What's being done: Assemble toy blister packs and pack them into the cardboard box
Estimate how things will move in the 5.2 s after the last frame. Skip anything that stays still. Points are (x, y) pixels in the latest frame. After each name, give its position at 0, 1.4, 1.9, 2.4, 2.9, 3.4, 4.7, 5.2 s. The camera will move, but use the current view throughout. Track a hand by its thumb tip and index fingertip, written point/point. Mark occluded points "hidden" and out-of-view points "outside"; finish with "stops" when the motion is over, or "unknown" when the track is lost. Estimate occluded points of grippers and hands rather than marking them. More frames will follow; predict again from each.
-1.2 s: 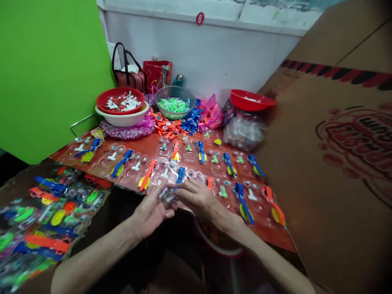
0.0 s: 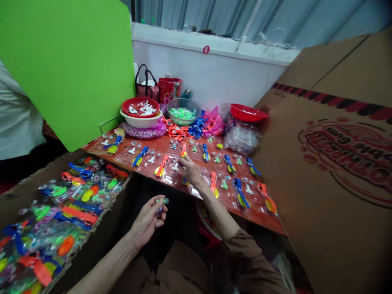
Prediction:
small purple toy peg: (160, 211) (195, 215) (194, 216) (192, 212) (191, 212) (167, 186) hidden hidden
left hand: (165, 199)/(163, 198) (197, 205)/(201, 204) (195, 204)/(199, 204) (190, 197)/(198, 200) (187, 193)/(197, 200) (155, 176)/(168, 180) (155, 191)/(156, 190) (153, 190)/(158, 193)
right hand: (178, 165)/(176, 166) (261, 187)/(260, 185) (250, 182)/(249, 183) (250, 184)/(244, 182) (247, 181)/(244, 179) (164, 179)/(160, 178) (176, 117)/(177, 118) (179, 114)/(181, 116)

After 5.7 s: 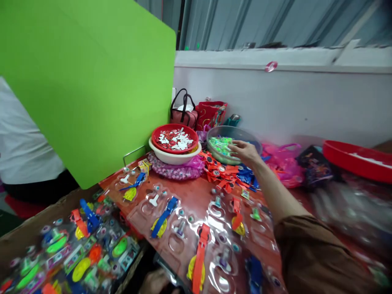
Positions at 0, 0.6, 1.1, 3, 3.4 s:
small green toy peg: hidden (164, 218) (141, 209) (149, 195) (149, 195)
left hand: (175, 290)/(179, 281) (160, 233)/(161, 217) (131, 218)/(132, 213) outside unknown
right hand: (224, 145)/(229, 144) (159, 217)/(161, 212) (154, 197)/(152, 199) unknown

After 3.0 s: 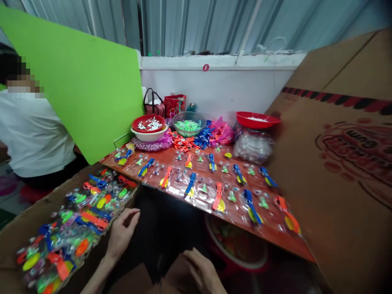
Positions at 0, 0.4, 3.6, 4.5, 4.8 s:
handful of colorful toy discs: hidden hidden hidden (222, 251) (210, 247)
left hand: (140, 214)/(141, 212) (159, 256)/(162, 250) (228, 228)/(229, 231) (229, 245)/(228, 248) (217, 236)/(214, 242)
right hand: (191, 274)/(185, 256) outside unknown

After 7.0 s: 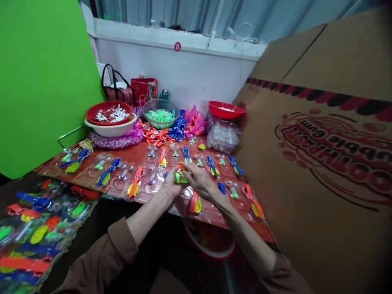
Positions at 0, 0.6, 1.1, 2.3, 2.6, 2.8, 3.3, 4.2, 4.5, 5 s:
handful of colorful toy discs: (181, 176) (174, 167) (155, 165) (165, 171) (163, 170) (163, 169) (165, 169) (172, 176) (174, 179) (172, 184)
orange toy disc: hidden (195, 157) (192, 158) (180, 158) stops
orange toy disc: hidden hidden hidden (167, 157) (197, 139) (203, 136) (199, 139) (193, 143) stops
yellow toy disc: hidden hidden hidden hidden hidden hidden hidden hidden (179, 171) (206, 161)
left hand: (182, 167)/(186, 164) (172, 159)/(177, 160) (152, 157)/(157, 156) (165, 159)/(169, 159) (165, 159)/(166, 161) (165, 158)/(167, 161) (166, 158)/(169, 160) (172, 165)/(177, 166) (175, 169)/(181, 169) (176, 172)/(178, 174)
right hand: (183, 172)/(178, 164) (193, 149)/(192, 151) (190, 152)/(192, 158) (167, 153)/(167, 157) (200, 138)/(198, 138) (205, 133)/(202, 133) (196, 137)/(192, 137) (183, 167)/(179, 165) (180, 173)/(182, 174) (208, 163)/(210, 164)

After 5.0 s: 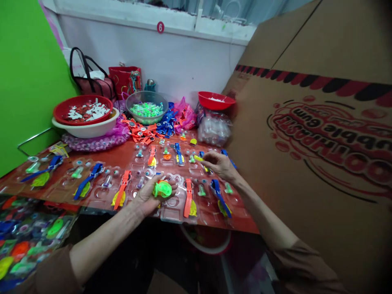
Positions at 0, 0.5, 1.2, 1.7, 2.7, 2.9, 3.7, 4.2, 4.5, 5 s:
handful of colorful toy discs: (163, 189) (168, 189) (172, 188) (169, 187) (169, 187) (170, 189) (171, 193) (171, 199) (174, 221) (181, 255)
yellow toy disc: (198, 158) (197, 163) (194, 165) stops
green toy disc: hidden hidden hidden (210, 160) (216, 162) stops
green toy disc: hidden hidden hidden hidden hidden hidden hidden hidden (186, 223) (192, 253)
left hand: (166, 176)/(169, 177) (170, 175)/(173, 176) (173, 174)/(179, 173) (168, 175)/(170, 176) (167, 175)/(171, 176) (168, 176)/(174, 175) (170, 180)/(178, 180) (170, 187)/(179, 185) (168, 204)/(181, 202) (172, 231)/(189, 235)
right hand: (201, 162)/(203, 162) (202, 162)/(197, 162) (178, 184)/(173, 178) (209, 159)/(210, 157) (193, 169)/(191, 168) (172, 179)/(170, 178) (175, 185)/(174, 183) (186, 188)/(184, 185) (204, 230)/(200, 224) (218, 251)/(213, 244)

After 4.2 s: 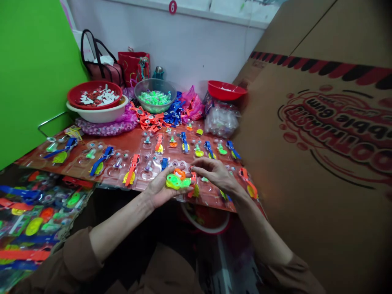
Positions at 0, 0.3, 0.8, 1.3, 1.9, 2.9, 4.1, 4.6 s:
handful of colorful toy discs: (178, 180) (180, 198) (185, 224) (185, 228) (184, 233) (187, 234) (185, 233) (180, 225)
green toy disc: hidden (190, 201) (195, 225) (202, 226) (220, 202) (208, 190) stops
orange toy disc: hidden hidden hidden hidden (191, 224) (196, 218) (235, 188) (234, 195)
green toy disc: hidden hidden hidden hidden (182, 233) (185, 230) (184, 231) (180, 219)
left hand: (177, 169)/(186, 167) (174, 183)/(187, 182) (178, 205)/(192, 209) (184, 212)/(195, 214) (187, 220)/(194, 221) (188, 216)/(198, 220) (186, 214)/(195, 215) (175, 200)/(189, 207)
right hand: (192, 169)/(190, 167) (207, 204)/(204, 200) (217, 225)/(214, 219) (208, 233)/(203, 228) (229, 207)/(227, 207) (202, 216)/(196, 209) (237, 186)/(233, 184) (179, 226)/(174, 216)

